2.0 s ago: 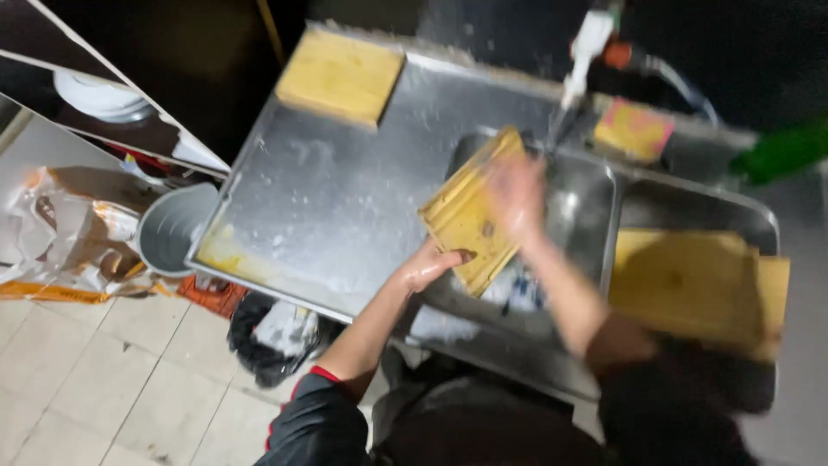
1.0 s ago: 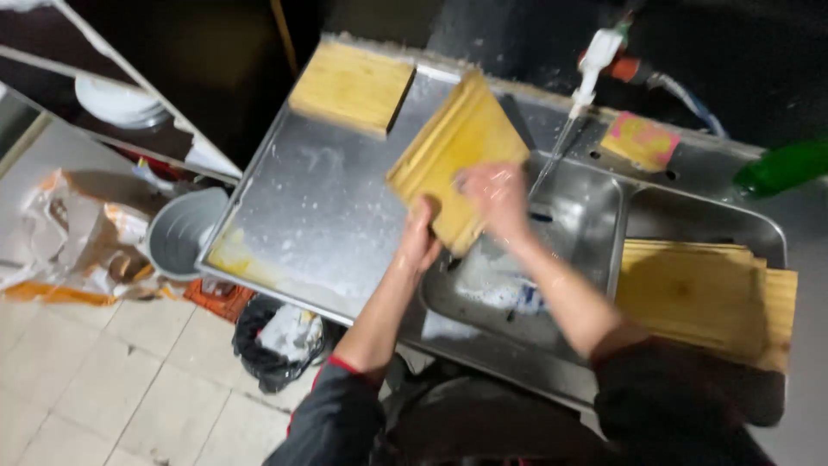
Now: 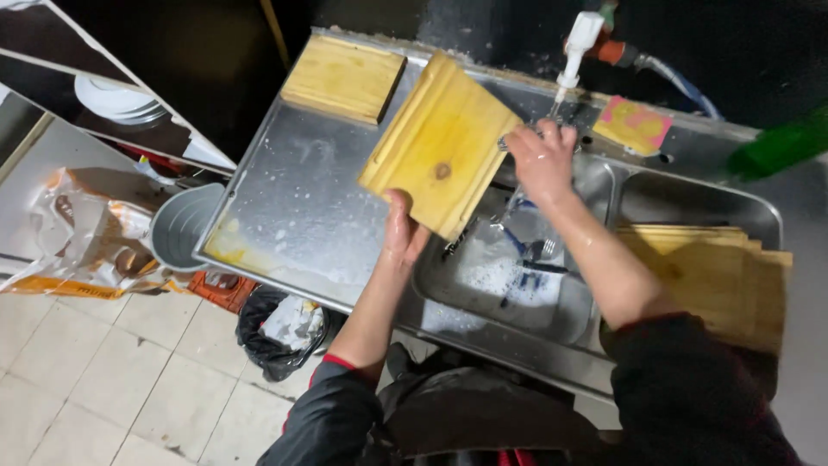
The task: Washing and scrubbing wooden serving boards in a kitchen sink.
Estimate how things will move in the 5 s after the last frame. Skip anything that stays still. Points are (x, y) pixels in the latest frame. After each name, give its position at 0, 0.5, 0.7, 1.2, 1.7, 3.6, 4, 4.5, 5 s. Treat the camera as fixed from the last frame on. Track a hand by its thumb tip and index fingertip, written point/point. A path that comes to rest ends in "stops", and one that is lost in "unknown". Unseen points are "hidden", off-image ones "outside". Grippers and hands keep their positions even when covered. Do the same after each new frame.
wooden board with a dark knot: (440, 145) (429, 140) (445, 146) (458, 211) (503, 189) (752, 265) (714, 259) stops
plain wooden board: (343, 79) (343, 79) (343, 79) (343, 79) (343, 79) (411, 59) (488, 125) (474, 127) (440, 167)
steel wool scrubber: (508, 142) (442, 218) (475, 174) hidden hidden (574, 243) stops
green dish soap bottle: (780, 148) (780, 148) (780, 148) (780, 148) (780, 148) (780, 148) (780, 148) (703, 131) (542, 107)
left hand: (387, 189)/(417, 165) (384, 180)/(412, 159) (392, 186)/(422, 166) (427, 229)/(434, 213) (461, 221)/(465, 208) (441, 115)/(419, 88) (495, 209)/(481, 172) (497, 203)/(476, 174) (450, 156)/(464, 142)
right hand: (503, 169)/(500, 165) (462, 214)/(453, 206) (477, 190)/(470, 188) (473, 185)/(467, 180) (534, 212)/(533, 198) (773, 300)/(772, 278) (757, 177)/(813, 149) (688, 149)/(691, 129) (540, 133)/(505, 120)

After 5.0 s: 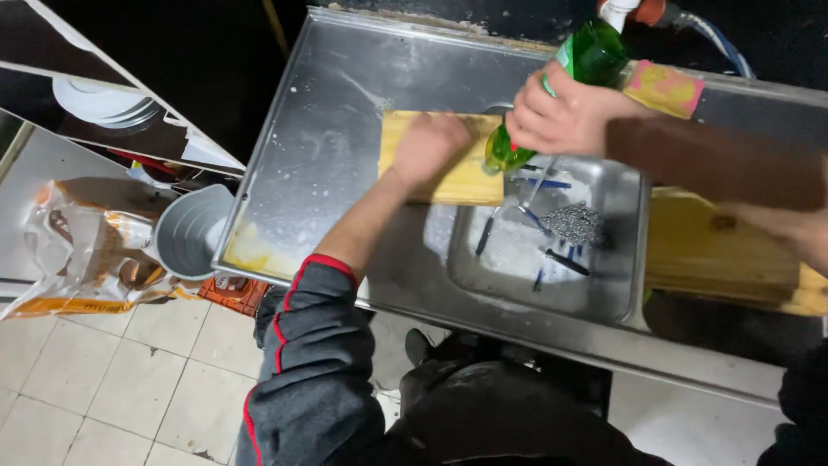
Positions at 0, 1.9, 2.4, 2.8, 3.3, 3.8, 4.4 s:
plain wooden board: (441, 158) (457, 138) (457, 138) (465, 149) (520, 177) (517, 206) (513, 157)
steel wool scrubber: (572, 224) (533, 165) (568, 143) (519, 145) (547, 138) (552, 136) (515, 155)
green dish soap bottle: (559, 93) hidden outside stops
left hand: (449, 140)/(463, 123) (534, 163)/(526, 150) (533, 136)/(534, 133) (424, 142)/(398, 141) (495, 217)/(494, 180) (496, 233)/(493, 201) (496, 211)/(493, 179)

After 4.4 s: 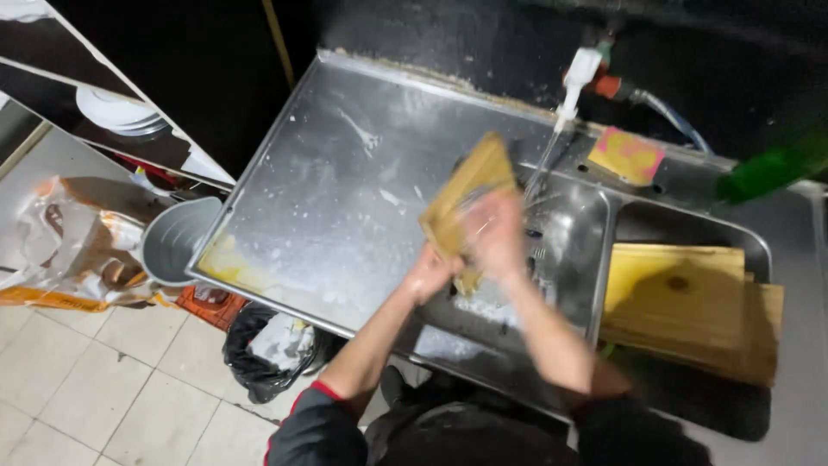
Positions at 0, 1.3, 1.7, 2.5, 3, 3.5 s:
plain wooden board: (471, 205) (523, 193) (526, 208) (549, 201) (508, 188) (579, 207)
steel wool scrubber: (476, 202) hidden hidden hidden hidden (471, 278)
left hand: (458, 253)/(457, 222) (481, 209)/(471, 171) (504, 167)/(485, 143) (516, 164)/(507, 151) (512, 204)/(505, 180) (509, 171)/(498, 168)
right hand: (483, 189)/(493, 181) (547, 206)/(536, 197) (557, 208)/(543, 199) (593, 204)/(564, 191) (530, 189)/(504, 188) (620, 214)/(609, 203)

